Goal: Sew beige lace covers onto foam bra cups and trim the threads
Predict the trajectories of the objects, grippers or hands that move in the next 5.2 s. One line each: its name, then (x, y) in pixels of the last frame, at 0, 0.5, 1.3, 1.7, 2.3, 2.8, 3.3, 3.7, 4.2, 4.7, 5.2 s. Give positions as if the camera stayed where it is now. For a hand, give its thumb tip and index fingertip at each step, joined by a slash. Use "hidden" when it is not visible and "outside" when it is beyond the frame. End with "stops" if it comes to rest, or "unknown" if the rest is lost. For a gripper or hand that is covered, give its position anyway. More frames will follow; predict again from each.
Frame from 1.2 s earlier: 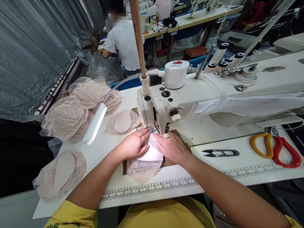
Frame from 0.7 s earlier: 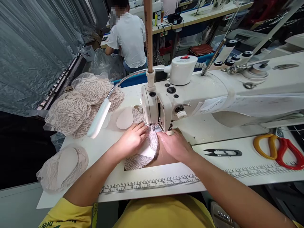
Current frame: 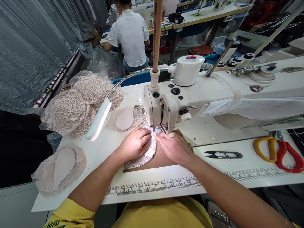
foam bra cup with beige lace cover: (144, 151) (143, 151) (143, 150) (142, 147) (141, 140) (141, 139) (140, 135) stops
left hand: (150, 142)/(154, 136) (149, 145)/(157, 139) (149, 143)/(157, 136) (149, 142)/(155, 136) (150, 140)/(154, 132) (150, 145)/(153, 136) (147, 141)/(146, 144) (147, 141)/(147, 143) (149, 147)/(154, 138) (147, 144)/(152, 139) (147, 149)/(154, 145)
right hand: (163, 141)/(155, 139) (163, 140)/(155, 138) (161, 139)/(155, 138) (161, 138)/(157, 138) (161, 139)/(155, 137) (162, 138)/(155, 137) (163, 139)/(154, 136) (163, 141)/(153, 138) (164, 141)/(155, 140) (164, 140)/(155, 136) (165, 149)/(156, 149)

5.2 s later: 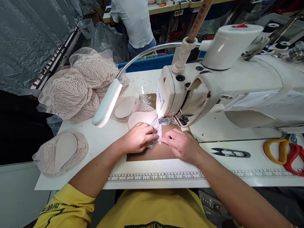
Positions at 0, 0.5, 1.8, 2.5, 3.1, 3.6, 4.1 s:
foam bra cup with beige lace cover: (145, 124) (145, 124) (144, 119) (143, 113) (142, 111) (147, 135) (147, 134)
left hand: (152, 140)/(159, 137) (153, 141)/(160, 140) (155, 132)/(159, 126) (152, 128)/(159, 123) (150, 127)/(157, 121) (155, 142)/(154, 136) (152, 142)/(156, 134)
right hand: (170, 142)/(161, 141) (171, 142)/(162, 143) (169, 140)/(162, 140) (170, 131)/(159, 126) (170, 132)/(160, 128) stops

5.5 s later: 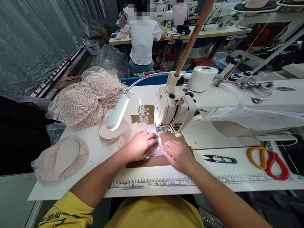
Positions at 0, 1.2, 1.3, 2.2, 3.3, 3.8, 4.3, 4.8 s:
foam bra cup with beige lace cover: (146, 139) (139, 125) (139, 124) (137, 127) (147, 147) (150, 148) (147, 149) (145, 158)
left hand: (154, 145)/(158, 142) (148, 134)/(154, 128) (149, 134)/(153, 128) (146, 137)/(149, 136) (155, 155)/(157, 144) (157, 162)/(161, 151) (158, 162)/(164, 152) (149, 138)/(150, 132)
right hand: (163, 149)/(162, 150) (158, 144)/(155, 137) (158, 144)/(155, 137) (163, 141)/(156, 138) (165, 139)/(157, 136) (165, 140)/(157, 135) (163, 140)/(157, 136) (162, 143)/(158, 135)

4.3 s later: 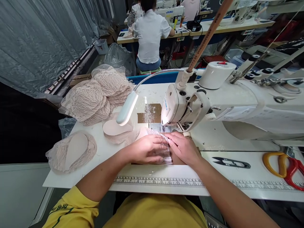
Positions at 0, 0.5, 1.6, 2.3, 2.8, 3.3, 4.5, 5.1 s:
foam bra cup with beige lace cover: (153, 147) (150, 156) (152, 152) (152, 155) (152, 159) (149, 162) (151, 162) (153, 165)
black thread snips: (232, 163) (232, 163) (232, 163) (225, 165) (181, 168) (161, 144) (160, 143) (176, 146)
left hand: (164, 160)/(171, 151) (156, 136)/(157, 130) (151, 136)/(152, 129) (151, 140)/(149, 139) (155, 140)/(153, 143) (155, 142)/(157, 144) (157, 143)/(154, 147) (151, 146)/(152, 144)
right hand: (170, 139)/(164, 135) (168, 142)/(164, 133) (177, 136)/(171, 141) (230, 167)/(216, 155) (182, 159)/(175, 164) (162, 146)/(161, 134) (162, 145)/(160, 134) (168, 146)/(168, 130)

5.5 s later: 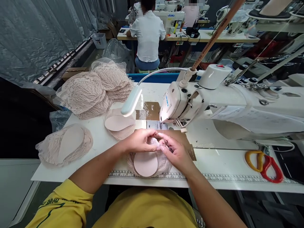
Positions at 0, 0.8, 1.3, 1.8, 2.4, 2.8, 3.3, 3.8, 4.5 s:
foam bra cup with beige lace cover: (148, 161) (146, 159) (146, 160) (144, 165) (141, 164) (141, 163) (142, 160) (149, 158) (146, 156)
black thread snips: (169, 147) (166, 143) (168, 147) (172, 144) (239, 164) (203, 154) (170, 159) (184, 167) (157, 135)
left hand: (160, 149)/(158, 141) (159, 139)/(159, 141) (160, 141)/(158, 144) (158, 150)/(157, 153) (154, 150)/(152, 152) (155, 149)/(153, 147) (149, 137)/(147, 133) (145, 120)/(142, 119) (147, 121)/(143, 119)
right hand: (161, 145)/(157, 133) (164, 143)/(162, 133) (162, 147)/(160, 136) (164, 143)/(165, 148) (216, 162)/(210, 165) (190, 152)/(188, 143) (163, 157)/(169, 164) (174, 167)/(176, 167) (154, 137)/(149, 131)

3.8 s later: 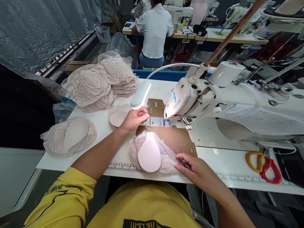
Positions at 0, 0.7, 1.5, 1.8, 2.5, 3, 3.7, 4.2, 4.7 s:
foam bra cup with beige lace cover: (152, 153) (150, 151) (156, 150) (155, 142) (157, 141) (153, 136) (151, 136) (152, 132) (152, 130)
black thread snips: (185, 164) (160, 131) (214, 140) stops
left hand: (150, 115)/(147, 114) (153, 116)/(149, 115) (157, 165)/(160, 154) (149, 152)/(162, 152) (158, 136)/(165, 131) (154, 133)/(162, 130) (159, 135)/(165, 132) (160, 136)/(165, 129) (160, 135)/(165, 129)
right hand: (177, 163)/(178, 163) (158, 133)/(153, 127) (181, 151)/(173, 140) (205, 179)/(193, 163) (171, 137)/(165, 134) (171, 137)/(164, 136) (173, 134)/(166, 132) (173, 133)/(165, 128) (174, 138)/(165, 134)

